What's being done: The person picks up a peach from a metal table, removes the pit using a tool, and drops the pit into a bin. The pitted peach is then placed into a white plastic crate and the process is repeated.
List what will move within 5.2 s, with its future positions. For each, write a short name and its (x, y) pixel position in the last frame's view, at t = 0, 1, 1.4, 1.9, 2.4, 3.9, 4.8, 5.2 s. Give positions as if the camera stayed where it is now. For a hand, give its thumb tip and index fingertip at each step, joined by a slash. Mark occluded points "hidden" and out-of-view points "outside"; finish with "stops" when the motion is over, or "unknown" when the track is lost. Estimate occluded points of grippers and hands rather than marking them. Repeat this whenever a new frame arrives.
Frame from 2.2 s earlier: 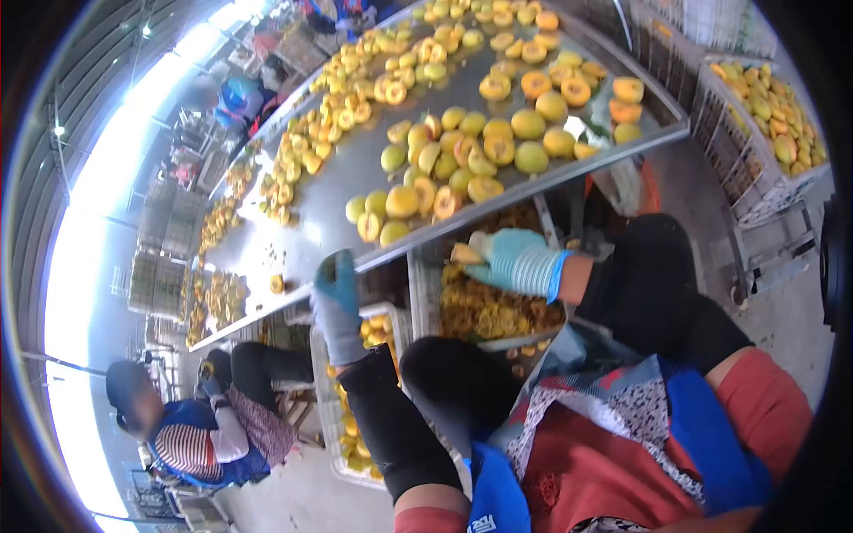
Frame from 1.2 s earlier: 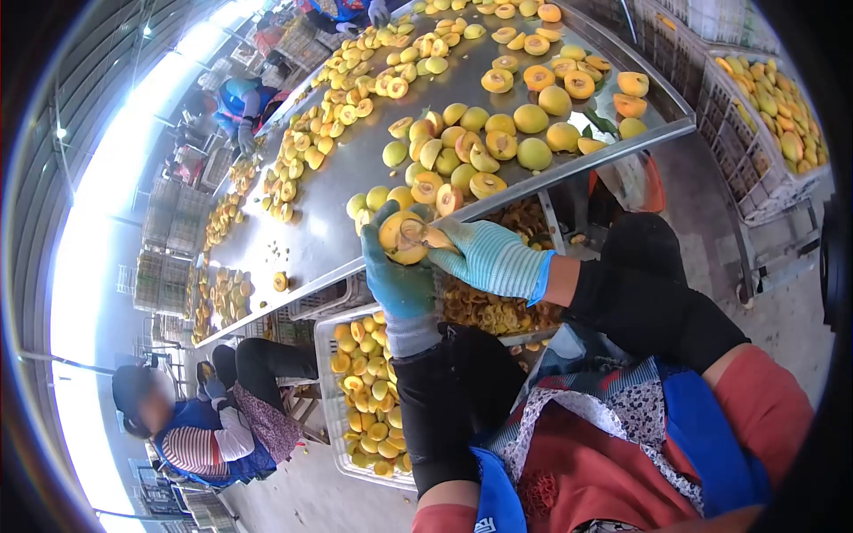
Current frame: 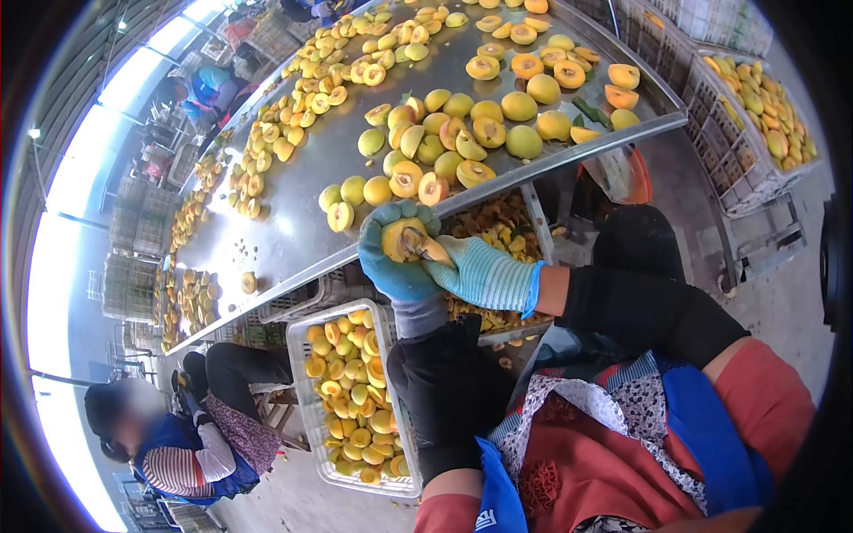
wooden-handled pitting tool: (429, 248) (438, 262) (444, 261) (447, 263) (443, 271) (455, 239) (471, 168) (445, 202)
yellow peach half: (403, 240) (414, 250) (422, 246) (431, 248) (422, 254) hidden hidden hidden
yellow peach half: (340, 216) (340, 216) (340, 216) (340, 216) (340, 216) (340, 216) (442, 182) (393, 212)
left hand: (372, 226)/(394, 211) (372, 225)/(413, 225) (377, 222)/(421, 220) (392, 214)/(435, 224) (374, 223)/(414, 232) (284, 306)/(284, 301) (443, 206)/(420, 150) (326, 223)/(369, 172)
right hand: (427, 264)/(430, 253) (436, 285)/(443, 282) (441, 283)/(453, 299) (443, 282)/(459, 295) (439, 291)/(458, 302) (466, 254)/(481, 237) (444, 193)/(442, 201) (442, 226)/(451, 208)

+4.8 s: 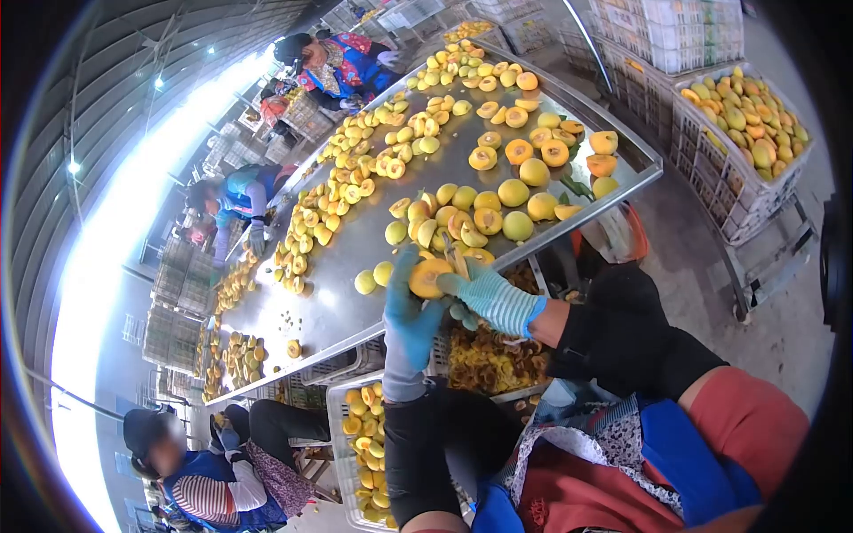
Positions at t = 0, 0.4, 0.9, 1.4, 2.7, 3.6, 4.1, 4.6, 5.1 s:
wooden-handled pitting tool: (457, 263) (441, 289) (433, 315) (436, 319) (473, 336) (434, 301) (431, 316) (439, 335) (451, 338)
yellow peach half: (429, 278) (403, 298) (409, 312) (414, 313) (351, 366) hidden hidden hidden hidden
yellow peach half: (405, 298) (405, 298) (405, 298) (405, 298) (405, 298) (407, 297) (410, 316) (417, 327) (434, 328)
left hand: (436, 294)/(416, 254) (355, 306)/(387, 267) (360, 312)/(393, 286) (367, 315)/(402, 289) (317, 350)/(340, 348) (374, 287)/(395, 273) (368, 317)/(401, 292) (383, 308)/(422, 308) (410, 301)/(441, 310)
right hand: (436, 284)/(439, 289) (438, 307)/(448, 293) (435, 329)/(445, 314) (439, 336)/(445, 321) (481, 352)/(489, 336) (437, 319)/(442, 300) (435, 332)/(441, 312) (434, 350)/(441, 346) (450, 356)/(462, 361)

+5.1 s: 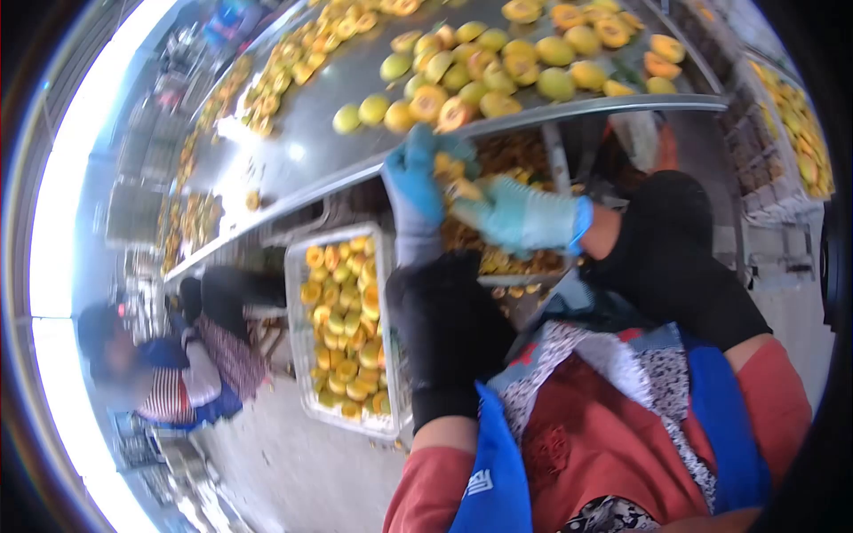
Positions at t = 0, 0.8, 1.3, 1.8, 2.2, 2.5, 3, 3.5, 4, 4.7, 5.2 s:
wooden-handled pitting tool: (464, 191) (467, 206) (500, 173) (496, 160) (460, 137) (454, 159) (456, 179) (460, 194) (465, 201) (482, 204) (487, 231)
yellow peach half: (449, 169) (451, 180) (341, 311) hidden hidden hidden hidden hidden hidden hidden hidden
yellow peach half: (399, 117) (399, 117) (399, 117) (403, 115) (405, 132) (427, 145) (434, 155) (441, 173) (442, 177) (452, 173) (360, 186)
left hand: (418, 129)/(457, 151) (415, 136)/(458, 157) (297, 225)/(295, 221) (416, 117)/(399, 103) (358, 104)/(405, 99) (367, 126)/(421, 106) (381, 121)/(439, 125) (392, 134)/(450, 152) (389, 145)/(451, 155) (395, 149)/(447, 142) (320, 169)/(347, 155)
right hand: (460, 215)/(471, 225) (467, 221)/(493, 248) (506, 189)/(518, 177) (506, 176)/(519, 161) (464, 160)/(469, 136) (459, 177)/(468, 156) (450, 198)/(451, 204) (454, 216)/(474, 245) (466, 229)/(489, 254) (476, 225)/(499, 251) (485, 241)/(490, 243)

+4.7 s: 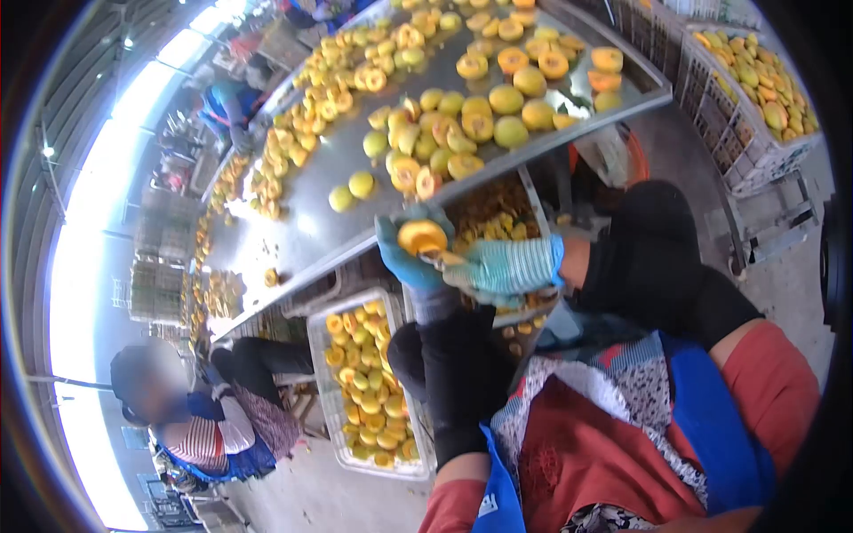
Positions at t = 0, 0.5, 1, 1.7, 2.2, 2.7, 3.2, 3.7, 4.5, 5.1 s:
wooden-handled pitting tool: (449, 260) (462, 280) (462, 217) (445, 220) (421, 221) (422, 237) (435, 248) (432, 249) (447, 255) (436, 260)
yellow peach half: (422, 239) (353, 260) hidden hidden hidden hidden hidden hidden hidden hidden
yellow peach half: (405, 175) (405, 175) (405, 175) (364, 204) (391, 219) (396, 231) (410, 233) (408, 236) (423, 242) (412, 246)
left hand: (375, 227)/(415, 213) (320, 250)/(339, 236) (353, 203)/(341, 197) (346, 195)/(350, 183) (360, 222)/(372, 194) (357, 226)/(386, 206) (374, 216)/(412, 210) (376, 221)/(412, 212) (388, 218)/(425, 223) (373, 229)/(414, 226)
right hand: (446, 278)/(471, 296) (459, 289)/(468, 290) (478, 230)/(487, 220) (460, 236)/(471, 220) (425, 239)/(432, 223) (421, 255)/(433, 248) (428, 266)/(437, 268) (429, 268)/(443, 274) (441, 274)/(463, 274) (435, 280)/(448, 294)

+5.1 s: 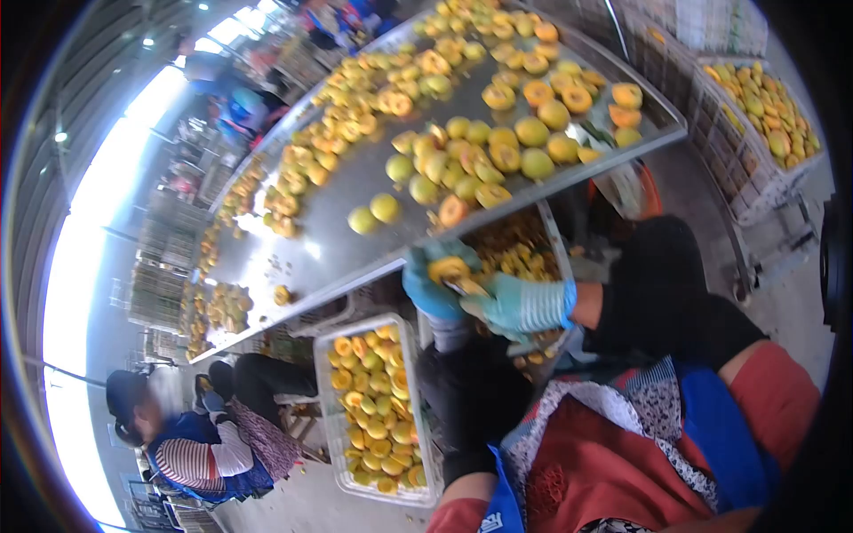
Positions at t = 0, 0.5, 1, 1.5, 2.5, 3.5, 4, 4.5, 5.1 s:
wooden-handled pitting tool: (468, 286) (468, 287) (477, 290) (475, 297) (487, 249) (460, 239) (463, 267) (462, 274) (470, 288)
greenish-yellow peach half: (384, 208) (384, 208) (384, 208) (384, 208) hidden (429, 238) (438, 254) (442, 261) (454, 267)
left hand: (408, 252)/(447, 251) (403, 260)/(443, 258) (419, 247)/(463, 253) (389, 265)/(406, 265) (410, 212)/(388, 201) (397, 229)/(417, 200) (404, 245)/(433, 221) (403, 231)/(446, 228) (422, 239)/(447, 243)
right hand: (467, 306)/(477, 320) (464, 307)/(469, 300) (471, 312)/(487, 330) (480, 317)/(485, 306) (496, 264)/(509, 247) (464, 257)/(465, 239) (459, 284)/(461, 290) (459, 290)/(478, 310) (467, 307)/(482, 325)

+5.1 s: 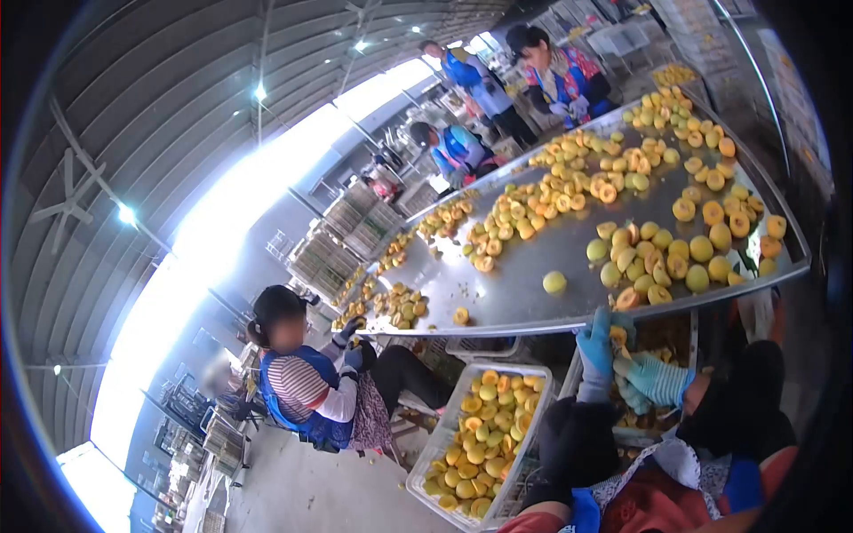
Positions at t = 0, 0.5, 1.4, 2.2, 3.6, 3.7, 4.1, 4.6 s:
wooden-handled pitting tool: (622, 353) (624, 353) (620, 358) (626, 365) (626, 345) (623, 339) (677, 280) (662, 300)
greenish-yellow peach half: (617, 336) (619, 338) (611, 341) (623, 350) (548, 352) (575, 346) hidden hidden
left hand: (605, 308)/(619, 316) (610, 309)/(628, 330) (593, 319)/(616, 334) (613, 323)/(633, 341) (529, 336)/(547, 327) (547, 324)/(572, 317) (556, 326)/(551, 318) (641, 298)/(630, 289)
right hand: (615, 365)/(619, 383) (616, 365)/(628, 382) (614, 371)/(623, 393) (618, 379)/(629, 397) (625, 359)/(630, 345) (621, 356)/(624, 337) (667, 300)/(666, 294) (655, 311)/(659, 299)

